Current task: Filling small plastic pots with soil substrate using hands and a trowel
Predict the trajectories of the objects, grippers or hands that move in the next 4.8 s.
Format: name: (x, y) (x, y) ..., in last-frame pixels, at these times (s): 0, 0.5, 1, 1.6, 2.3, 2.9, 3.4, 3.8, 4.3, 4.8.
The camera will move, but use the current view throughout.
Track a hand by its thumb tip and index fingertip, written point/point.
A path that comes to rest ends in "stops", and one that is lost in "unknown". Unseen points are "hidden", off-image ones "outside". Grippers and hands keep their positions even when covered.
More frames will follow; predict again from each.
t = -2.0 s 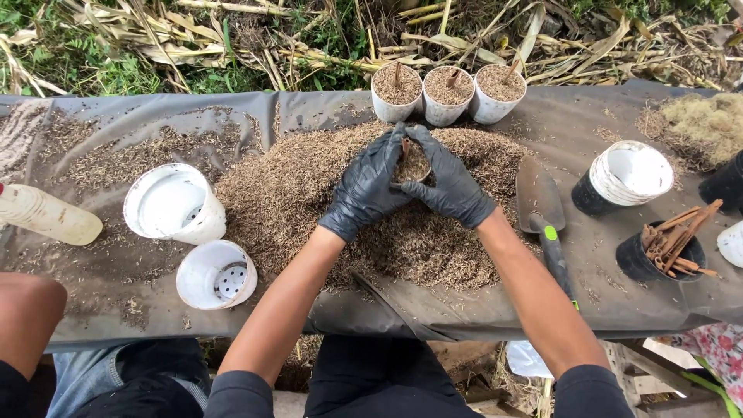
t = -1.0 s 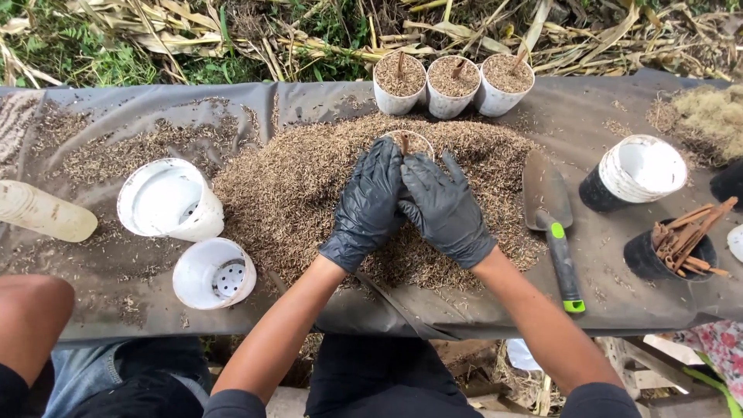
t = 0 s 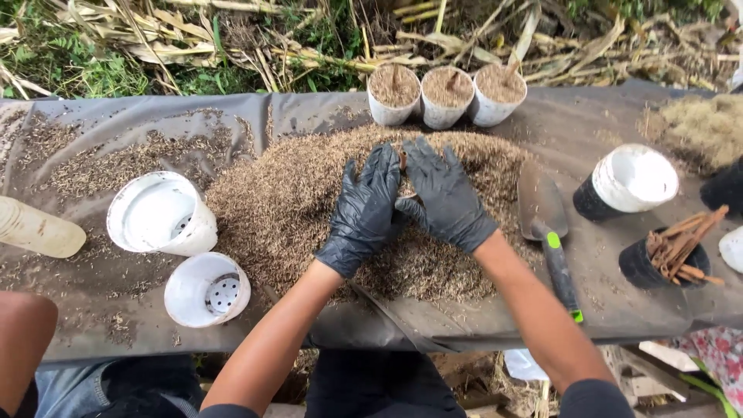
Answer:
left hand: (404, 209)/(400, 160) (403, 215)/(400, 151) (400, 186)/(402, 150) (412, 206)/(402, 152) (411, 214)/(404, 154) (404, 197)/(401, 159) (408, 188)/(392, 160) (419, 195)/(388, 140) (416, 220)/(409, 147) (422, 209)/(415, 143)
right hand: (397, 202)/(404, 158) (401, 204)/(405, 160) (387, 194)/(395, 147) (398, 214)/(401, 176) (412, 204)/(418, 156) (405, 203)/(406, 158) (401, 203)/(404, 159) (406, 207)/(409, 162) (407, 217)/(405, 155) (410, 213)/(407, 160)

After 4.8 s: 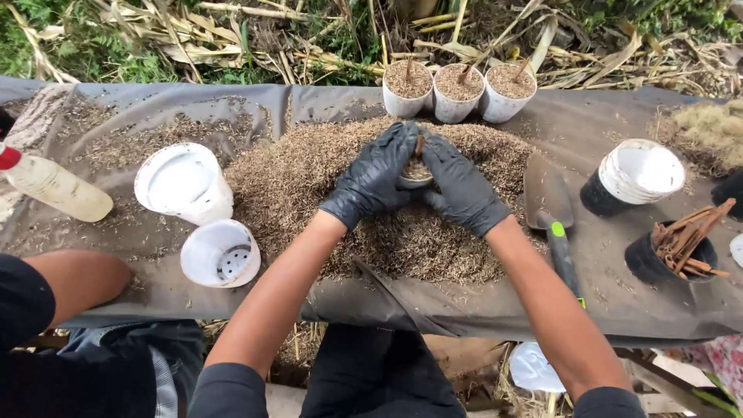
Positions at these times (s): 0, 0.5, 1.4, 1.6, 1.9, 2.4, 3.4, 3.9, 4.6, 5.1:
left hand: (428, 195)/(424, 130) (421, 193)/(410, 140) (405, 157)/(413, 136) (415, 189)/(410, 139) (402, 152)/(407, 140) (418, 172)/(398, 116) (422, 180)/(397, 124) (419, 195)/(413, 124) (428, 187)/(413, 119) (420, 180)/(413, 127)
right hand: (416, 197)/(415, 145) (410, 192)/(413, 156) (418, 194)/(411, 169) (419, 190)/(407, 162) (425, 182)/(418, 149) (408, 177)/(414, 125) (400, 182)/(415, 129) (396, 180)/(400, 129) (412, 188)/(423, 143) (394, 200)/(409, 166)

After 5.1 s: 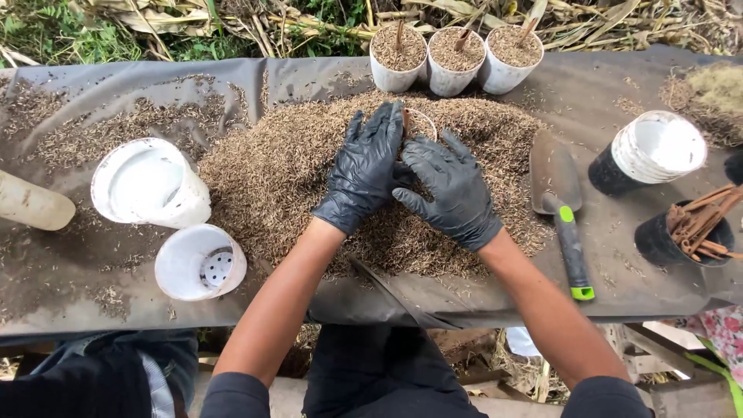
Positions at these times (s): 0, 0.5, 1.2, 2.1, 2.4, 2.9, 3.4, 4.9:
white plastic pot with substrate and a brown cutting: (409, 138) (404, 140) (404, 140) (414, 146) (414, 148) (437, 116) (423, 110) (423, 114)
left hand: (417, 168)/(408, 110) (415, 158)/(401, 115) (398, 163)/(355, 113) (433, 175)/(392, 103) (431, 177)/(391, 105) (455, 143)/(405, 67) (451, 144)/(389, 64) (449, 139)/(383, 53)
right hand: (389, 197)/(405, 157) (398, 160)/(409, 106) (449, 151)/(460, 113) (463, 196)/(467, 175) (463, 198)/(468, 167) (504, 130)/(460, 101) (449, 173)/(443, 145) (471, 155)/(442, 156)

